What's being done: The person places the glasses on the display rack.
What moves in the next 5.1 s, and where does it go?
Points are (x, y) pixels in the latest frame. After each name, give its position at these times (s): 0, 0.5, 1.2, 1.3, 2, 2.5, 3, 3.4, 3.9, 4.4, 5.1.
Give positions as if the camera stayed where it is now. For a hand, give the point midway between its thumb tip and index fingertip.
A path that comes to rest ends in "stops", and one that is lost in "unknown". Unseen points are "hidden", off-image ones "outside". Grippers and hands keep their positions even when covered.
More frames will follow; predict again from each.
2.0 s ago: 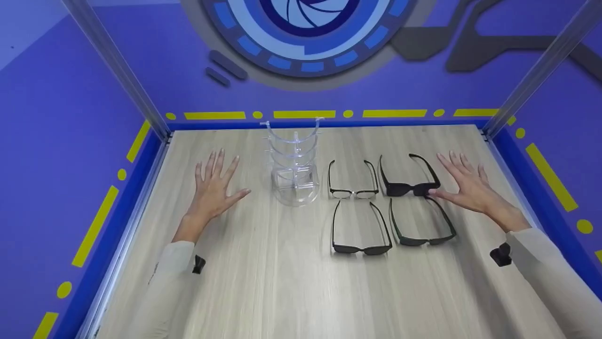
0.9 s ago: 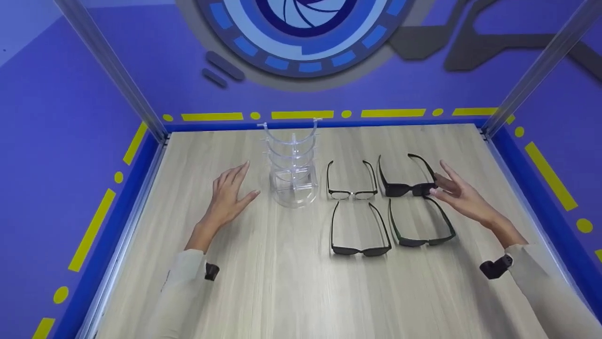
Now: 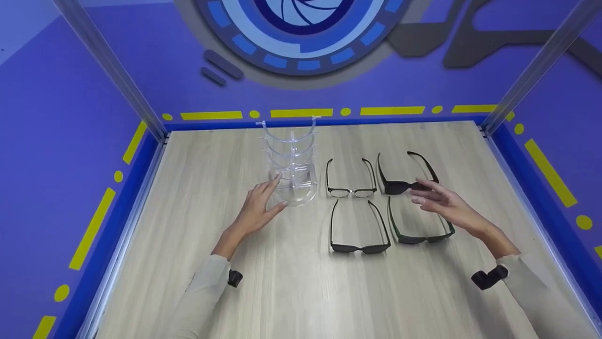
thin black sunglasses: (359, 248) (359, 248) (359, 248) (359, 248) (359, 248) (360, 249) (359, 251) (353, 253) (342, 255) (338, 255) (330, 250)
left hand: (287, 192) (304, 204) (326, 231) (330, 234) (335, 231) (338, 232) (335, 235) (328, 236) (320, 239) (315, 239) (305, 236)
right hand: (422, 195) (412, 209) (405, 235) (405, 238) (395, 241) (392, 242) (390, 245) (384, 247) (375, 243) (371, 242) (362, 234)

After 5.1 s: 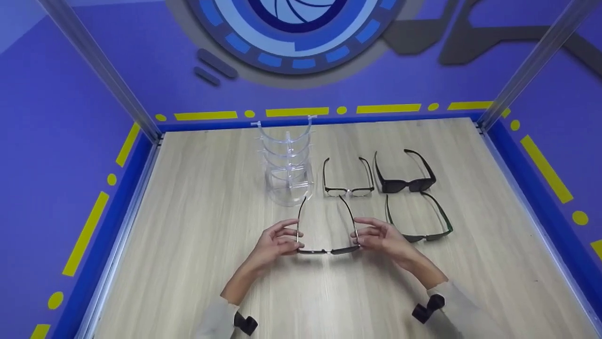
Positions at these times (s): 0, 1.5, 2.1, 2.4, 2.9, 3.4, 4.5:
thin black sunglasses: (328, 250) (315, 234) (310, 229) (308, 223) (301, 212) (295, 201) (291, 184)
left hand: (302, 237) (288, 223) (282, 218) (279, 214) (274, 204) (269, 194) (267, 178)
right hand: (360, 233) (346, 216) (341, 212) (336, 205) (330, 196) (324, 186) (318, 172)

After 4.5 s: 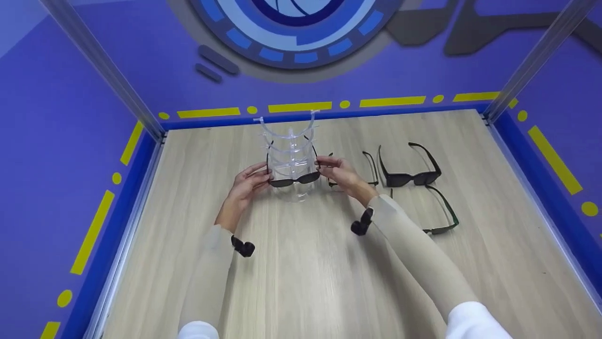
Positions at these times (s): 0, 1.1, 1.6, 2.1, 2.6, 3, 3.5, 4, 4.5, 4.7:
left hand: (271, 174) (271, 174) (265, 174) (256, 182) (257, 188) (260, 189) (276, 191) (310, 198) (349, 210) (364, 216)
right hand: (321, 168) (321, 169) (327, 167) (339, 167) (349, 178) (375, 174) (410, 180) (444, 186) (468, 196) (468, 200)

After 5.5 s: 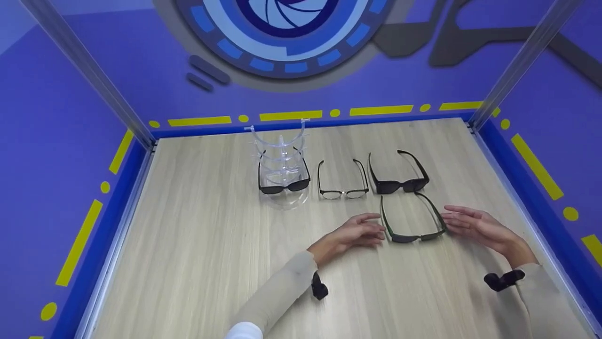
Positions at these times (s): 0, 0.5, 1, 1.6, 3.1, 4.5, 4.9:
green-framed sunglasses: (418, 237) (419, 237) (416, 242) (413, 247) (391, 241) (345, 229) (337, 230)
left hand: (383, 226) (387, 226) (386, 229) (386, 230) (363, 222) (316, 213) (310, 212)
right hand: (453, 217) (446, 220) (445, 226) (443, 230) (421, 221) (376, 210) (368, 210)

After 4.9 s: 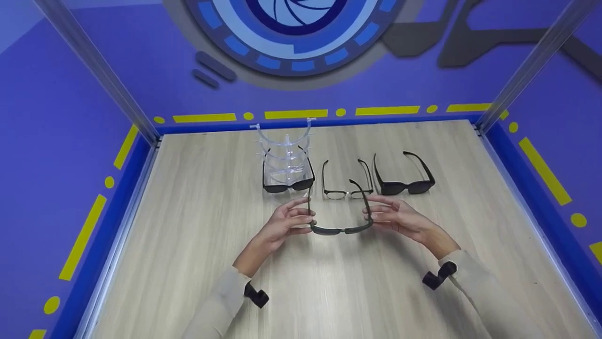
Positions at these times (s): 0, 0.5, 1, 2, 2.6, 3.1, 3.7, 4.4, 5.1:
green-framed sunglasses: (342, 231) (334, 227) (326, 222) (307, 213) (299, 199) (297, 190) (292, 176) stops
left hand: (314, 212) (305, 211) (296, 207) (277, 201) (270, 188) (269, 180) (264, 169) stops
right hand: (372, 211) (364, 206) (356, 201) (337, 193) (332, 183) (328, 175) (324, 164) stops

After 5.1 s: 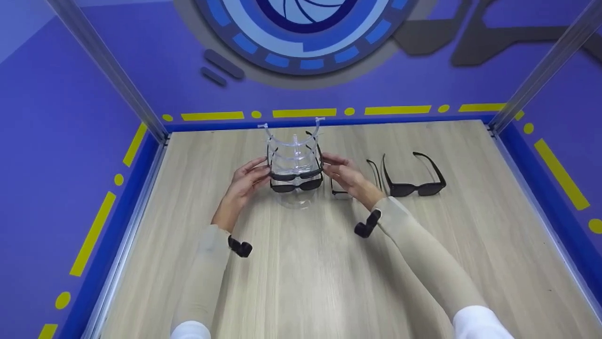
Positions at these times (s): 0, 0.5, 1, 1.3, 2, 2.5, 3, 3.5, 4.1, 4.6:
left hand: (271, 168) (270, 168) (263, 171) (259, 178) (272, 191) (294, 198) (312, 202) (325, 202) (334, 198) (335, 199)
right hand: (327, 165) (328, 167) (334, 167) (344, 170) (355, 186) (367, 192) (380, 200) (390, 204) (387, 203) (385, 203)

